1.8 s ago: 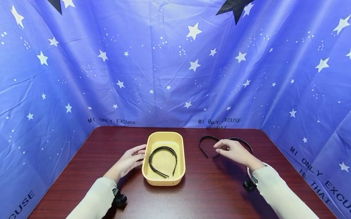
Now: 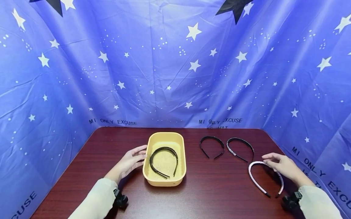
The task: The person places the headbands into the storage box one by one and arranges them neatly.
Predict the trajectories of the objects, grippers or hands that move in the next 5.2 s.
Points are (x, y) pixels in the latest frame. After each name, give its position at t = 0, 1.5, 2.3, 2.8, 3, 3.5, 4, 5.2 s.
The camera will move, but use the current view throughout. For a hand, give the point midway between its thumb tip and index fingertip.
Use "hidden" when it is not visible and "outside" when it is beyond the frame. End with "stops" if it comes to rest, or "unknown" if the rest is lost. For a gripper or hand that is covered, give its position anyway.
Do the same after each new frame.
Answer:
white toothed headband: (266, 176) (265, 176) (264, 176) (261, 174) (258, 173) (252, 170) (243, 167) (222, 159)
right hand: (268, 161) (275, 169) (274, 168) (270, 166) (268, 165) (261, 162) (252, 159) (230, 150)

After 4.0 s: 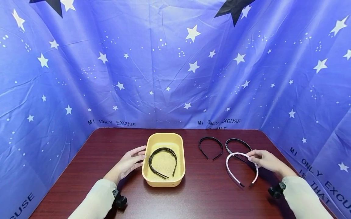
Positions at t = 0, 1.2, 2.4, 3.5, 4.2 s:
white toothed headband: (242, 167) (221, 160) (205, 156) (186, 157) (176, 157)
right hand: (251, 159) (229, 150) (212, 146) (193, 146) (183, 145)

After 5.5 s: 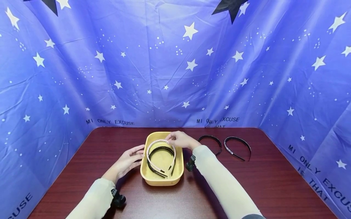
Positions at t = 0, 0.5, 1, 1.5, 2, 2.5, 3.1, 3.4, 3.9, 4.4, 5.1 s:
right hand: (168, 143) (169, 145) (169, 146) (169, 146) (169, 144) (169, 142) (177, 140) (183, 139) (194, 139) (208, 137) (220, 139)

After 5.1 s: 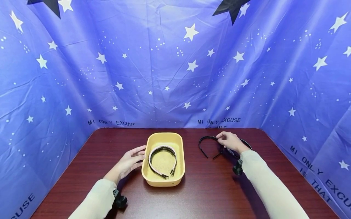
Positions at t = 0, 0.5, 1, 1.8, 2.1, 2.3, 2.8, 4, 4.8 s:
right hand: (221, 140) (222, 140) (222, 142) (221, 141) (221, 140) (220, 139) (220, 139) (218, 136) (215, 136)

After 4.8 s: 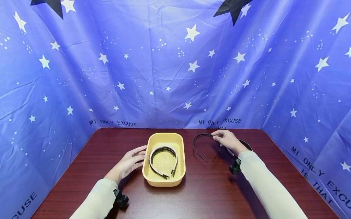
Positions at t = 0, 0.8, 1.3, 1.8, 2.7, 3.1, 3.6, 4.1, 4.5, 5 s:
black toothed headband: (207, 146) (201, 146) (194, 146) (186, 148) (171, 153) (167, 154) (165, 156) stops
right hand: (215, 136) (209, 136) (203, 136) (194, 138) (180, 141) (175, 142) (173, 143) (173, 144) stops

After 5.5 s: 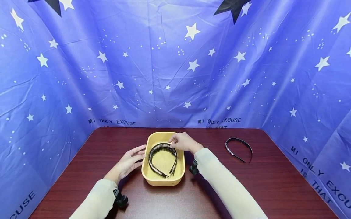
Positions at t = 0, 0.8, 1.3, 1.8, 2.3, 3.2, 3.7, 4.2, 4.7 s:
right hand: (172, 146) (173, 142) (175, 140) (183, 138) (194, 137) (223, 139) (237, 138) (249, 139) (250, 142)

